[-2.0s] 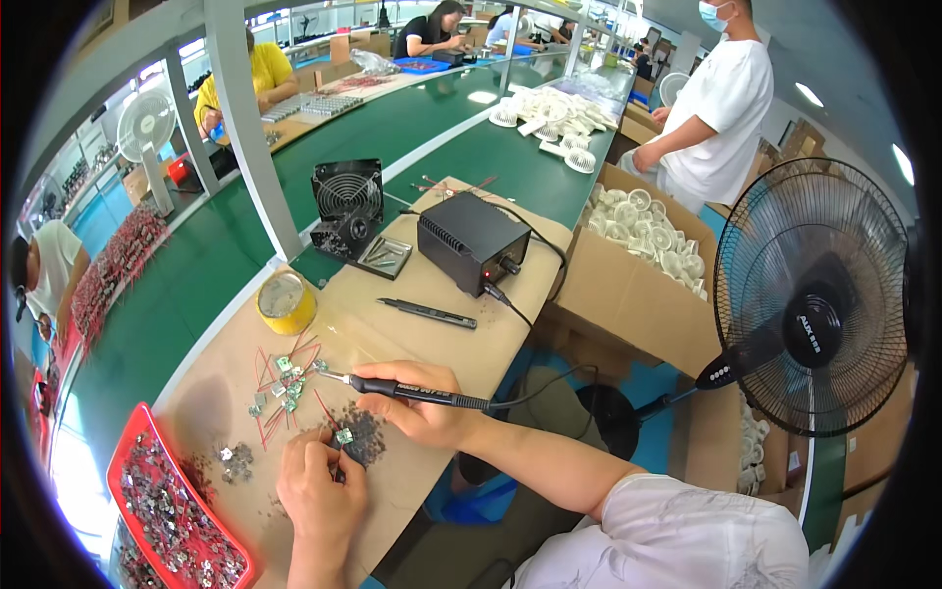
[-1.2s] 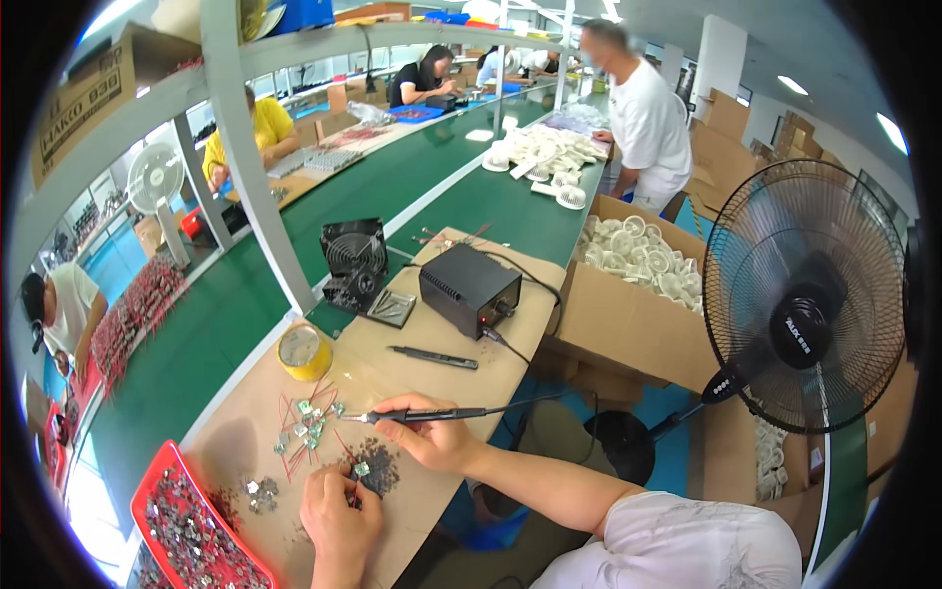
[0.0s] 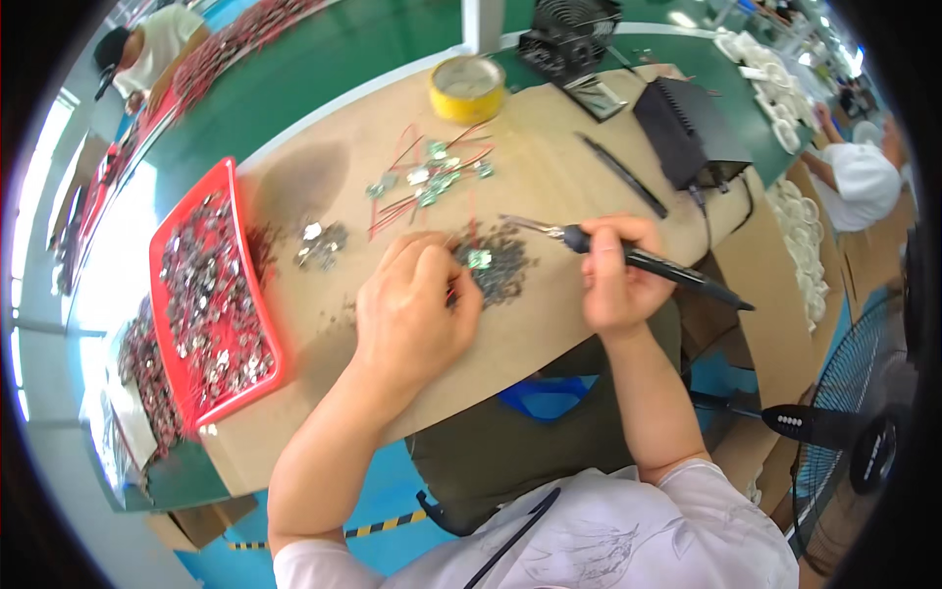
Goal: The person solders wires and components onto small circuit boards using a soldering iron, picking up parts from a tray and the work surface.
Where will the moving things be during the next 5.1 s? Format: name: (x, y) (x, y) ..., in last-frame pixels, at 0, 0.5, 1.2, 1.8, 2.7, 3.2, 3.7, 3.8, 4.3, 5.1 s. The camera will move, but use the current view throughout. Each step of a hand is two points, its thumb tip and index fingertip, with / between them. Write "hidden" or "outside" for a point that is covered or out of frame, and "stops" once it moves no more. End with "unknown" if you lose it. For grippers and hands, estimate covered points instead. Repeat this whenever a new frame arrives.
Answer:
black soldering iron: (633, 256) (601, 286) (589, 295) (586, 296) (594, 283) (586, 301) (593, 303) (589, 302) (546, 258) (491, 217)
thin solder wire: hidden (454, 267) (460, 264) (461, 263) (459, 263) (459, 266) (459, 266) (459, 266) (451, 266) (410, 445)
left hand: (457, 273)/(448, 273) (463, 285)/(459, 287) (460, 287)/(458, 285) (460, 286)/(458, 286) (461, 287)/(460, 287) (462, 286)/(461, 287) (462, 287)/(462, 287) (461, 287)/(460, 287) (456, 291)/(455, 291) (467, 288)/(461, 281)
right hand: (589, 230)/(588, 227) (567, 267)/(566, 262) (546, 278)/(546, 275) (545, 279)/(546, 278) (556, 264)/(555, 257) (543, 284)/(547, 278) (551, 285)/(556, 282) (552, 286)/(555, 281) (507, 245)/(505, 211) (454, 220)/(463, 194)

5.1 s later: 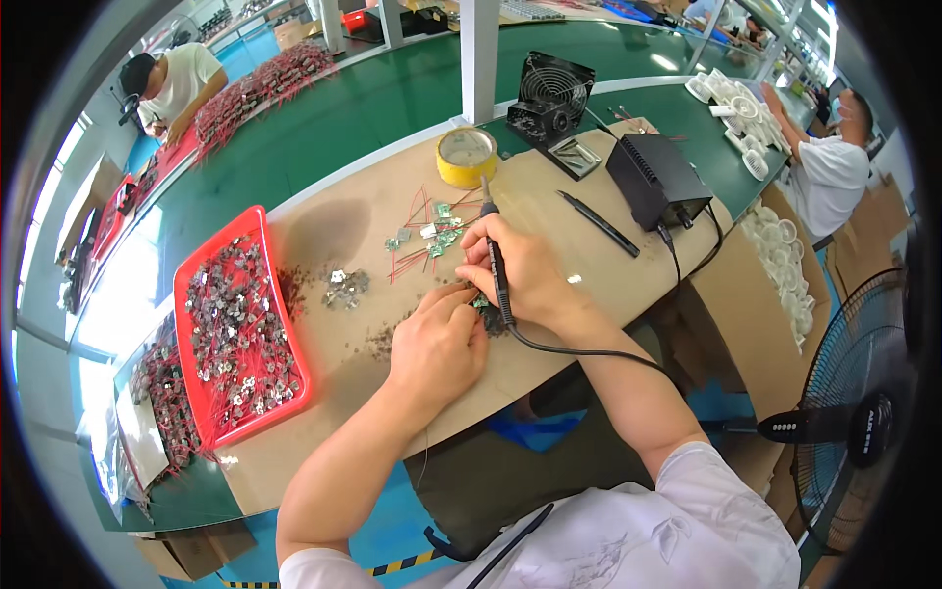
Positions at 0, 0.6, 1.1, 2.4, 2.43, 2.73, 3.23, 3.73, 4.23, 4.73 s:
black soldering iron: (496, 262) (697, 94) (514, 220) (527, 289) (524, 290) (526, 299) (513, 295) (507, 295) (498, 296) (495, 301)
small green circuit board with wires: (480, 300) (667, 99) hidden hidden hidden hidden hidden hidden hidden hidden
small green circuit board with wires: (482, 225) (482, 225) (478, 223) (476, 296) (474, 296) (473, 295) (467, 304) (469, 304) (468, 304) (473, 310)
thin solder wire: (425, 456) (426, 462) (422, 461) (439, 416) (439, 417) (442, 451) hidden hidden hidden hidden
metal contact with red wire: hidden hidden hidden hidden hidden hidden hidden hidden (192, 389) (174, 371)
left hand: (476, 321)/(472, 315) (506, 324)/(498, 317) (502, 336)/(492, 335) (467, 282)/(467, 277) (468, 282)/(468, 277) (467, 274)/(463, 261) (357, 237)/(334, 224) (228, 389)/(221, 382) (200, 381)/(186, 371) (172, 374)/(164, 360)
right hand: (466, 265)/(473, 243) (665, 74)/(681, 69) (494, 227)/(497, 214) (473, 309)/(491, 287) (474, 309)/(491, 287) (479, 310)/(495, 289) (476, 305)/(491, 283) (477, 308)/(482, 288) (472, 307)/(477, 287) (470, 313)/(476, 292)

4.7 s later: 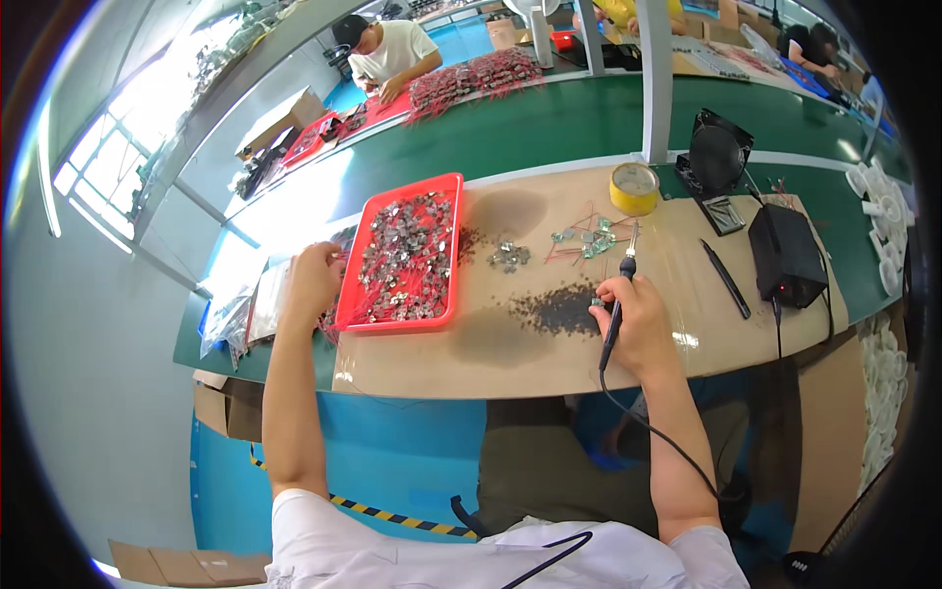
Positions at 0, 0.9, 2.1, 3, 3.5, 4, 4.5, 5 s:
black soldering iron: (618, 305) (645, 304) (626, 306) (686, 319) (661, 337) stops
thin solder wire: hidden (545, 385) hidden hidden (502, 384) stops
metal contact with red wire: (339, 262) (572, 304) hidden hidden hidden hidden hidden hidden
left hand: (336, 263)/(334, 251) (580, 286)/(581, 269) (577, 299)/(578, 292) (581, 310)/(581, 307) stops
right hand: (596, 308)/(605, 290) (599, 306)/(621, 287) (606, 304)/(607, 289) (665, 314)/(669, 287) (643, 330)/(641, 318) stops

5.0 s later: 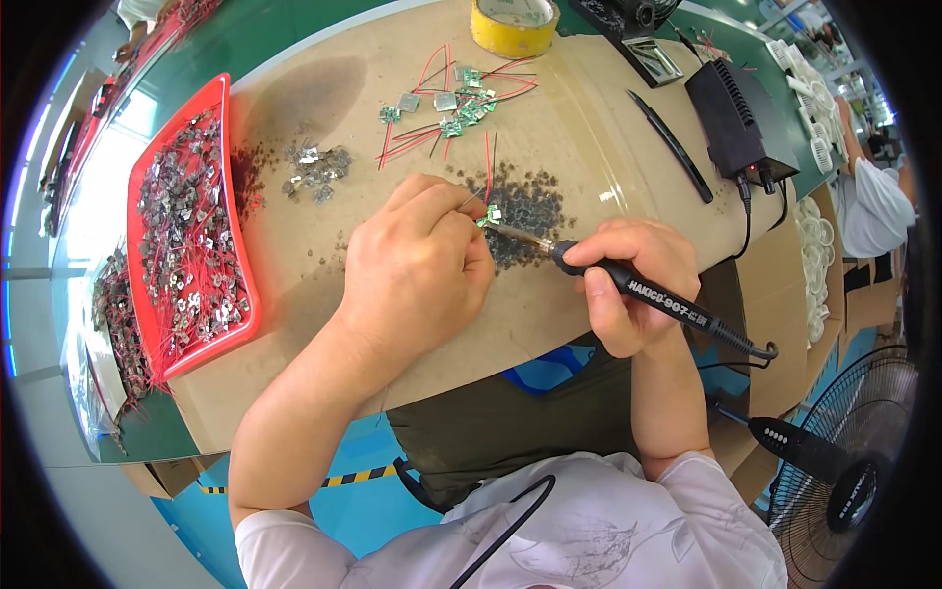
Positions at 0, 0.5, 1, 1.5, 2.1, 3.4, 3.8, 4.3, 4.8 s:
black soldering iron: (624, 278) (652, 264) (587, 107) (605, 194) (604, 202) (593, 204) (595, 199) (578, 202) (623, 216)
thin solder wire: (384, 403) (387, 402) (390, 400) (393, 399) (249, 317) hidden hidden hidden (424, 157)
left hand: (465, 235)/(470, 231) (466, 232)/(472, 229) (473, 232)/(475, 231) (487, 228)/(479, 222) (224, 131)/(217, 127) (306, 112)/(307, 100) (462, 170)/(457, 164) (459, 204)/(452, 196) (431, 182)/(425, 185)
right hand: (586, 264)/(580, 252) (619, 251)/(612, 233) (561, 80)/(542, 41) (575, 173)/(560, 153) (564, 177)/(557, 158) (528, 191)/(540, 165) (522, 197)/(545, 169) (515, 213)/(532, 191) (554, 202)/(560, 153)

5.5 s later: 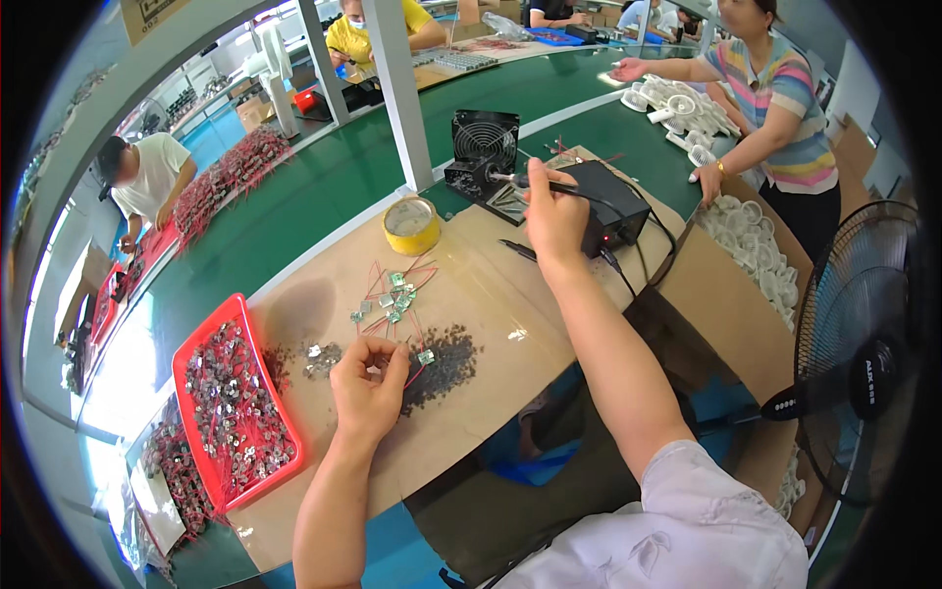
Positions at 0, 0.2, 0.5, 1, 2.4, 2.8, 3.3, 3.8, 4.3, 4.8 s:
black soldering iron: (542, 184) (531, 172) (527, 173) (500, 183) (500, 183) (500, 183) (500, 183) (526, 178) (504, 285) (491, 334)
tiny silver connector: hidden hidden hidden hidden (465, 328) (454, 312) (446, 312) stops
left hand: (401, 348)/(395, 352) (398, 348)/(391, 352) (398, 350)/(392, 354) (394, 346)/(387, 352) (389, 341)/(381, 349) (397, 345)/(388, 349) (419, 363)/(412, 365) (426, 374)/(419, 374) stops
right hand: (531, 161)/(527, 179) (519, 151)/(511, 167) (506, 154)/(500, 168) (531, 215)/(502, 227) (481, 334)/(478, 326) (476, 319)/(467, 312) (522, 204)/(517, 208) (521, 169)/(516, 180) (514, 285)/(510, 263) (501, 334)/(499, 329)

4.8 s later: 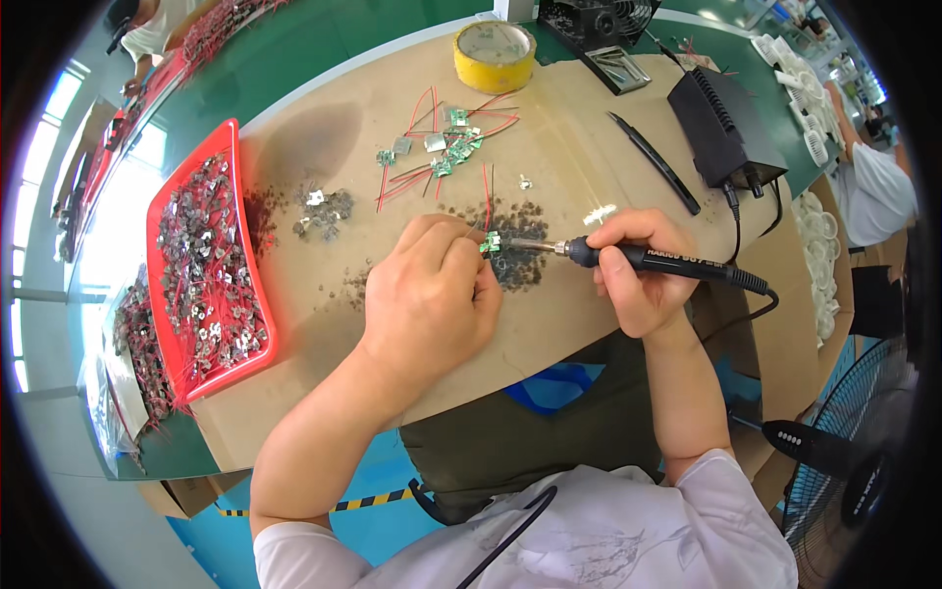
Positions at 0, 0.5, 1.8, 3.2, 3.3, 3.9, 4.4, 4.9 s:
black soldering iron: (630, 258) (612, 260) (614, 269) (652, 41) stops
small green circuit board with wires: (490, 241) (490, 240) (491, 241) (493, 241) (501, 234) (491, 241) (569, 162) (753, 44)
thin solder wire: hidden hidden (473, 234) (401, 425) (404, 423) (398, 437) hidden hidden
left hand: (476, 262)/(473, 264) (476, 263)/(473, 265) (476, 266)/(475, 264) (474, 266)/(472, 264) (486, 257)/(484, 252) (484, 269)/(478, 259) (450, 249)/(435, 248) (457, 260)/(445, 270)
right hand: (600, 241)/(600, 234) (584, 258)/(582, 244) (584, 270)/(581, 251) (612, 48)/(598, 55) (584, 83)/(573, 91) (485, 191)/(499, 199) (604, 112)/(590, 128) (781, 40)/(771, 43)

